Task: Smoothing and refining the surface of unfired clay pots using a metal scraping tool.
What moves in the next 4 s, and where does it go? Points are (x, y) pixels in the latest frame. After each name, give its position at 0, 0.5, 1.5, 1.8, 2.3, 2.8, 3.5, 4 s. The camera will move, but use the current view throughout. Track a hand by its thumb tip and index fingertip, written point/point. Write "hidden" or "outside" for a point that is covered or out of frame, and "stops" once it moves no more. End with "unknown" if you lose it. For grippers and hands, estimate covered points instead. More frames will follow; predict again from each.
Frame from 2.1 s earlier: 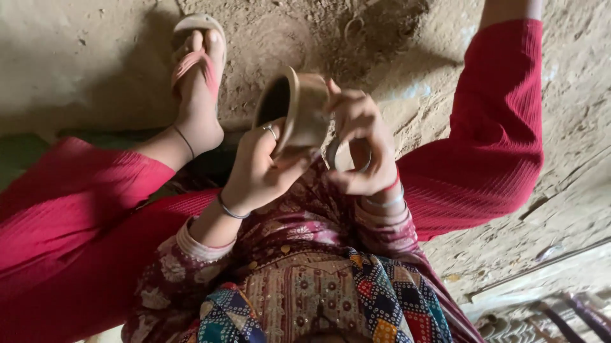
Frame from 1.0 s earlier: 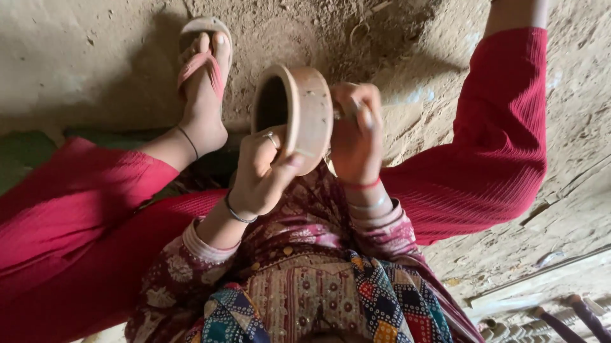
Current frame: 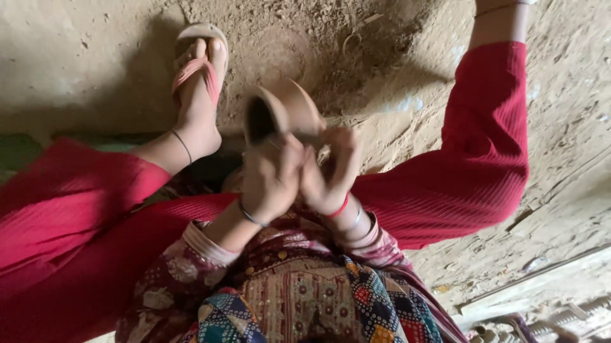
unfired clay pot: (283, 116) (284, 119) (289, 134) (293, 137) (290, 142) (290, 142) (277, 126) (293, 135)
metal ring scraper: (326, 152) (350, 120) (356, 138) (353, 157) (341, 152) (326, 166) (327, 164) (361, 128)
left hand: (303, 146)/(300, 153) (311, 146)/(309, 137) (292, 147)/(281, 168) (300, 155)/(294, 168) (311, 176)/(296, 174) (303, 155)/(302, 163) (302, 155)/(298, 152) (305, 139)/(297, 160)
right hand: (294, 162)/(321, 140) (364, 114)/(350, 109) (356, 150)/(346, 131) (342, 170)/(343, 145) (322, 169)/(326, 144) (312, 183)/(315, 156) (306, 172)/(312, 155) (344, 135)/(340, 122)

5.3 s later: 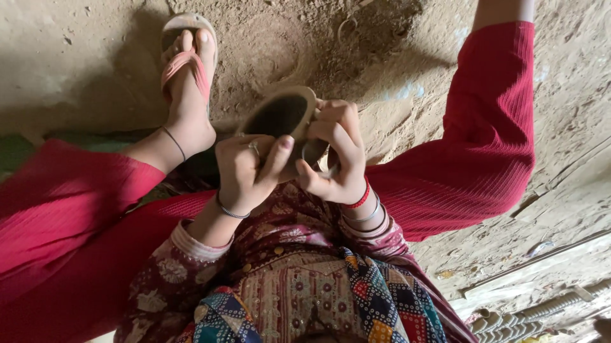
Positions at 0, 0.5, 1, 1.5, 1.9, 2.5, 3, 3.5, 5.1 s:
unfired clay pot: (281, 129) (283, 134) (281, 128) (280, 124) (283, 137) (284, 123) (286, 120) (316, 134) hidden
metal ring scraper: (318, 156) (339, 174) (371, 107) (330, 164) (333, 155) (302, 177) (304, 170) (348, 94) (349, 79)
left hand: (290, 137)/(268, 165) (272, 135)/(258, 160) (279, 143)/(253, 164) (267, 135)/(248, 163) (274, 139)/(260, 166) (280, 129)/(272, 158) (282, 126)/(269, 160) (327, 189)/(313, 163) unknown
right hand: (300, 168)/(311, 136) (326, 189)/(326, 156) (357, 128)/(372, 104) (308, 179)/(318, 142) (307, 162)/(312, 123) (296, 191)/(283, 164) (289, 195)/(278, 170) (369, 96)/(351, 68) (367, 82)/(348, 52)

